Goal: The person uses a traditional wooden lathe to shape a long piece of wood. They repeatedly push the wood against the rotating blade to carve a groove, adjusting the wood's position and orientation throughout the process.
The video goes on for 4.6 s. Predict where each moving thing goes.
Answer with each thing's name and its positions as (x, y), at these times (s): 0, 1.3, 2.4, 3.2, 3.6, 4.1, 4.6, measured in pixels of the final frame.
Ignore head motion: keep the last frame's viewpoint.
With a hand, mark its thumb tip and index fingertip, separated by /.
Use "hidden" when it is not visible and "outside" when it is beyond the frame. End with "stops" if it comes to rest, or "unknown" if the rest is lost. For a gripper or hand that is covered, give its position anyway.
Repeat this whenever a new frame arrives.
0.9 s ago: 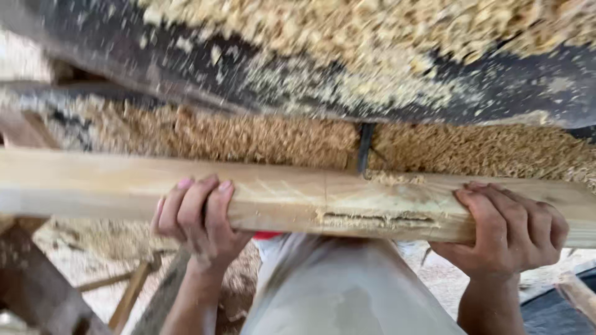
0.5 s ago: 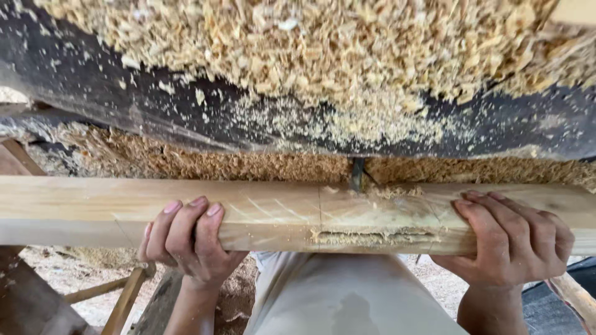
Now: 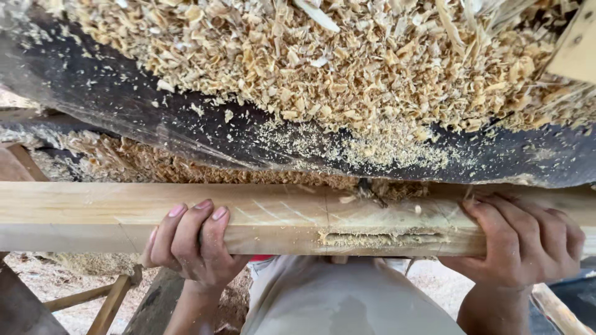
long pale wooden beam with a slot: (298, 219) (304, 226) (306, 235) (302, 220) (303, 239) (309, 238) (306, 232)
left hand: (253, 229)/(220, 214) (247, 229)/(229, 226) (269, 244)/(234, 229) (262, 233)/(231, 221) (271, 257)/(236, 235) (273, 252)/(240, 232) (262, 234)/(238, 222)
right hand: (431, 241)/(477, 207) (427, 248)/(469, 227) (433, 249)/(474, 232) (432, 248)/(485, 217) (431, 264)/(475, 241) (439, 265)/(486, 233) (437, 247)/(493, 219)

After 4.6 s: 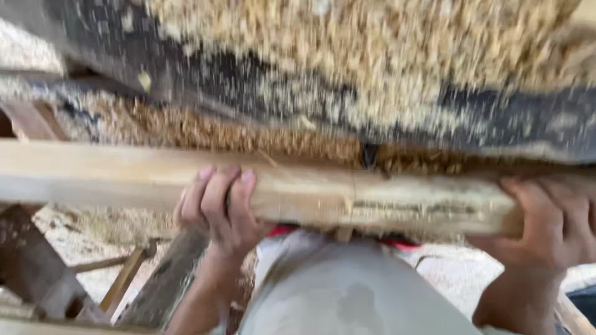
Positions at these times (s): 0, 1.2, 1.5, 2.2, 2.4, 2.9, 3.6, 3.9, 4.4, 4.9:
long pale wooden beam with a slot: (315, 193) (320, 204) (319, 198) (320, 191) (316, 206) (312, 182) (298, 196) (288, 191) (276, 203) (288, 202)
left hand: (271, 192)/(247, 180) (268, 193)/(255, 191) (269, 192)/(254, 185) (270, 210)/(252, 198) (261, 187)/(249, 178) (255, 163)/(241, 155) (245, 179)/(222, 170) (234, 172)/(216, 167) (242, 185)/(198, 175) (260, 185)/(229, 166)
right hand: (450, 213)/(512, 184) (455, 231)/(510, 204) (460, 229)/(513, 198) (467, 230)/(516, 196) (451, 219)/(501, 194) (458, 204)/(511, 169) (433, 198)/(476, 179) (426, 202)/(465, 178) (420, 218)/(469, 191) (437, 217)/(481, 190)

